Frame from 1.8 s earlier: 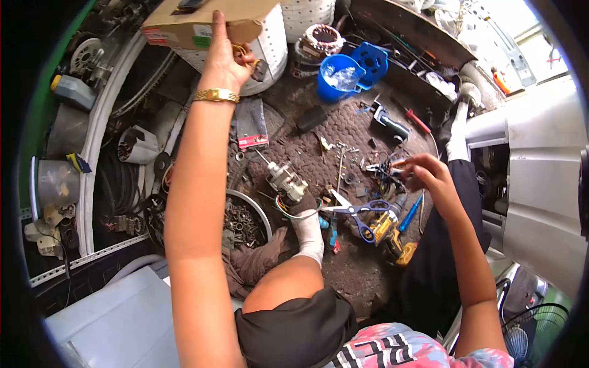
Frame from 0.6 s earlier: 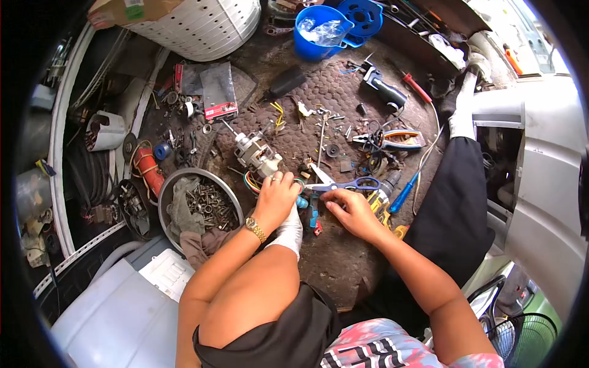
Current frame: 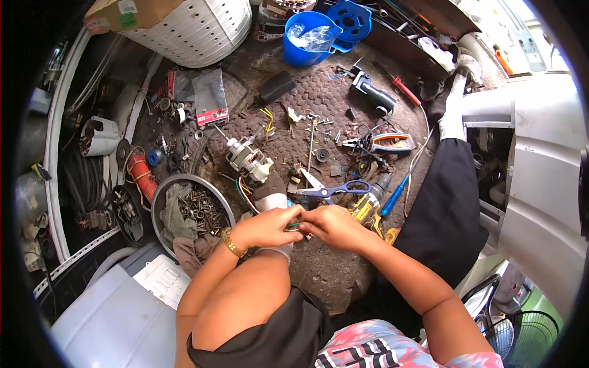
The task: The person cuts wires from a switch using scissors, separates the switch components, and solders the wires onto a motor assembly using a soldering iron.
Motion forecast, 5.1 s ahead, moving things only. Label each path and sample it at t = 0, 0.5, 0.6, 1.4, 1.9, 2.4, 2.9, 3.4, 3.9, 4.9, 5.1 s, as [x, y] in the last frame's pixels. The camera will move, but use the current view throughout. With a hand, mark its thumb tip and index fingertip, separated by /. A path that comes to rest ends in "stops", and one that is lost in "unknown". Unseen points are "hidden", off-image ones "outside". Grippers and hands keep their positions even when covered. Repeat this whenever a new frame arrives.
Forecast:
small round rotary switch: hidden [288, 160] [282, 161] [339, 163] [337, 171] [332, 172] [332, 179] [335, 174] [334, 174] [337, 173] [338, 165]
left hand: [300, 237]/[298, 219] [274, 172]/[266, 157] [273, 168]/[270, 154] [324, 164]/[310, 155] [323, 177]/[303, 170] [321, 182]/[301, 173] [318, 166]/[327, 169] [320, 171]/[320, 177] [323, 176]/[318, 182] [330, 174]/[318, 181] [333, 173]/[319, 178]
right hand: [302, 228]/[309, 225] [285, 170]/[287, 149] [280, 175]/[288, 151] [349, 170]/[346, 156] [356, 162]/[354, 170] [334, 193]/[333, 165] [334, 191]/[332, 180] [337, 177]/[337, 180] [344, 180]/[341, 159] [336, 180]/[350, 178] [336, 175]/[350, 170]

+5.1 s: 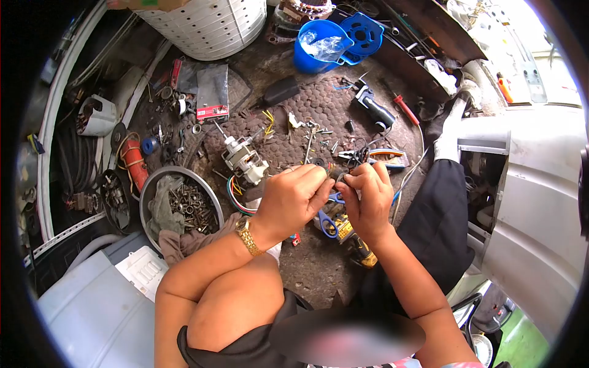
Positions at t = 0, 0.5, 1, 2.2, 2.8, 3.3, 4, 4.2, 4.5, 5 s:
small round rotary switch: [338, 176] [334, 170] [327, 175] [327, 184] [316, 178] [322, 180] [224, 170] [236, 173] [245, 168] [305, 185]
white motor lead wire: hidden hidden hidden hidden hidden hidden hidden hidden [277, 191] [255, 186]
left hand: [332, 183]/[317, 187] [334, 184]/[325, 168] [337, 194]/[312, 171] [314, 175]/[326, 170] [300, 165]/[307, 163] [316, 175]/[317, 172] [213, 163]/[221, 152] [224, 164]/[236, 157] [231, 164]/[240, 157] [313, 209]/[317, 183]
right hand: [334, 185]/[348, 182] [349, 179]/[345, 171] [336, 193]/[339, 175] [334, 196]/[337, 191] [351, 190]/[360, 183] [329, 197]/[334, 186] [323, 183]/[326, 182] [288, 181]/[285, 178] [280, 180]/[278, 179] [322, 215]/[327, 208]

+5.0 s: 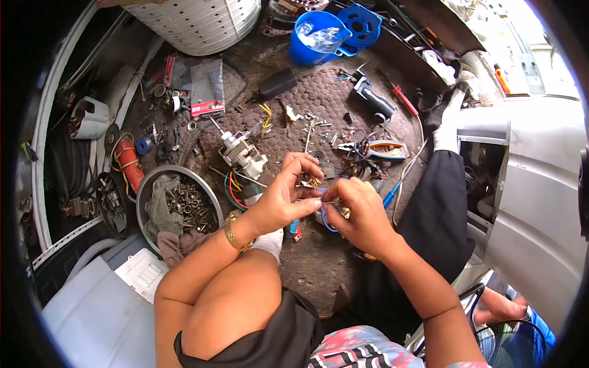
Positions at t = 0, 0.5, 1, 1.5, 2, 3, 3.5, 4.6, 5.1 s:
small round rotary switch: [308, 178] [314, 175] [306, 172] [304, 173] [326, 171] [320, 171] [329, 166] [330, 153] [327, 151]
white motor lead wire: [256, 182] [261, 179] [253, 177] [246, 182] [269, 175] [258, 178] [268, 176] hidden hidden
left hand: [318, 204]/[320, 176] [326, 198]/[321, 177] [320, 188]/[309, 168] [314, 184]/[317, 171] [326, 181]/[336, 155] [317, 178]/[320, 156] [326, 187]/[331, 149] [326, 151]/[333, 158] [325, 158]/[325, 158]
right hand: [327, 209]/[332, 202] [343, 202]/[346, 196] [334, 198]/[336, 182] [335, 196]/[338, 188] [337, 183]/[338, 173] [336, 188]/[335, 180] [337, 175]/[342, 170] [342, 161]/[348, 157] [342, 155]/[340, 160]

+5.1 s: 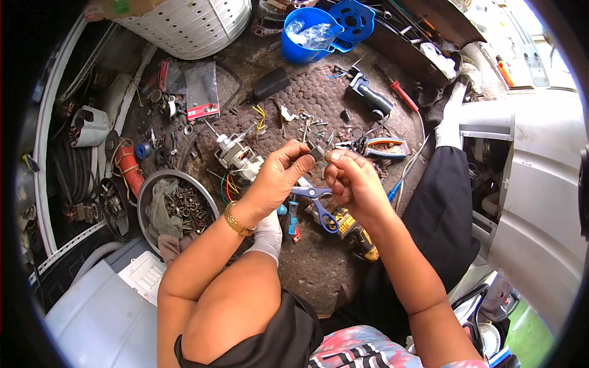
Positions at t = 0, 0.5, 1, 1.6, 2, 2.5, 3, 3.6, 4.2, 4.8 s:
small round rotary switch: [317, 153] [316, 152] [312, 150] [313, 151] [320, 160] [320, 162] [318, 154] [307, 151] [304, 157] [220, 135]
left hand: [314, 160]/[316, 160] [312, 159]/[315, 160] [305, 155]/[313, 153] [310, 157]/[315, 155] [317, 165]/[313, 159] [313, 162]/[313, 164] [308, 156]/[314, 163] [298, 153]/[307, 162] [297, 160]/[306, 163] [205, 143]/[232, 138]
right hand: [331, 157]/[330, 162] [330, 158]/[335, 154] [327, 165]/[335, 153] [325, 165]/[336, 155] [334, 158]/[333, 168] [329, 158]/[328, 164] [326, 158]/[331, 159] [318, 158]/[321, 159] [314, 161]/[317, 165] [328, 217]/[318, 180]

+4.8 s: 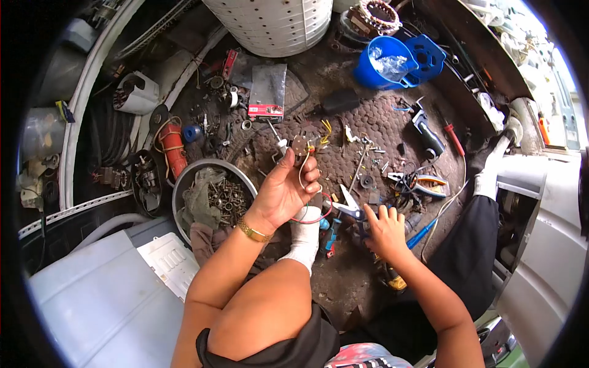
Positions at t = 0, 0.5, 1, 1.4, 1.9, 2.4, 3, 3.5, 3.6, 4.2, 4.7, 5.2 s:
small round rotary switch: [302, 145] [288, 146] [298, 154] [298, 155] [310, 147] [323, 148] [325, 148] [324, 147] [325, 148] [312, 148] [316, 151] [317, 152]
blue-handled scissors: [358, 213] [382, 215] [333, 163] [334, 161] [350, 158] [395, 129] stops
white motor lead wire: [301, 171] [287, 171] [299, 177] [301, 177] [305, 174] [320, 170] [319, 169] [323, 168] [323, 168] [332, 154] [329, 161] [329, 163]
left hand: [285, 149]/[312, 151] [274, 146]/[299, 158] [284, 147]/[309, 152] [293, 150]/[309, 153] [295, 140]/[319, 147] [311, 151]/[330, 159] [315, 152]/[331, 153] [316, 147]/[326, 133] [316, 152]/[323, 134] [299, 145]/[313, 141] [301, 145]/[316, 148] [303, 144]/[322, 142]
right hand: [369, 241]/[368, 205] [397, 233]/[388, 210] [342, 193]/[351, 158] [347, 187]/[354, 156] [349, 187]/[361, 160] [374, 151]/[375, 146] [337, 149]/[337, 146] [336, 147]/[335, 146] [336, 146]/[335, 144] [339, 159]/[341, 154] [331, 169]/[335, 163] [342, 161]/[343, 151]

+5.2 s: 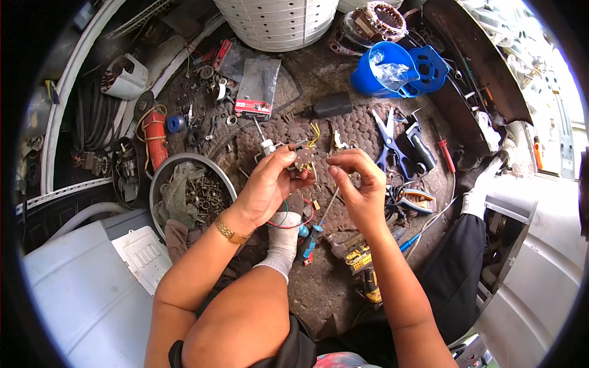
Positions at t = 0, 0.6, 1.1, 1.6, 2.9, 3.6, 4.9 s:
small round rotary switch: [303, 159] [308, 161] [310, 161] [314, 164] [319, 163] [284, 151] [313, 162]
white motor lead wire: [314, 172] [312, 182] [311, 182] [310, 188] [314, 191] [287, 176] [332, 169]
left hand: [288, 149]/[309, 149] [291, 151]/[315, 155] [298, 155]/[313, 149] [305, 157]/[318, 157] [321, 159]/[316, 163] [279, 147]/[284, 151] [303, 160]/[317, 157]
right hand: [329, 171]/[331, 161] [320, 178]/[322, 170] [326, 173]/[330, 163] [326, 177]/[323, 169] [332, 180]/[335, 174] [356, 191]/[366, 195] [337, 176]/[342, 153]

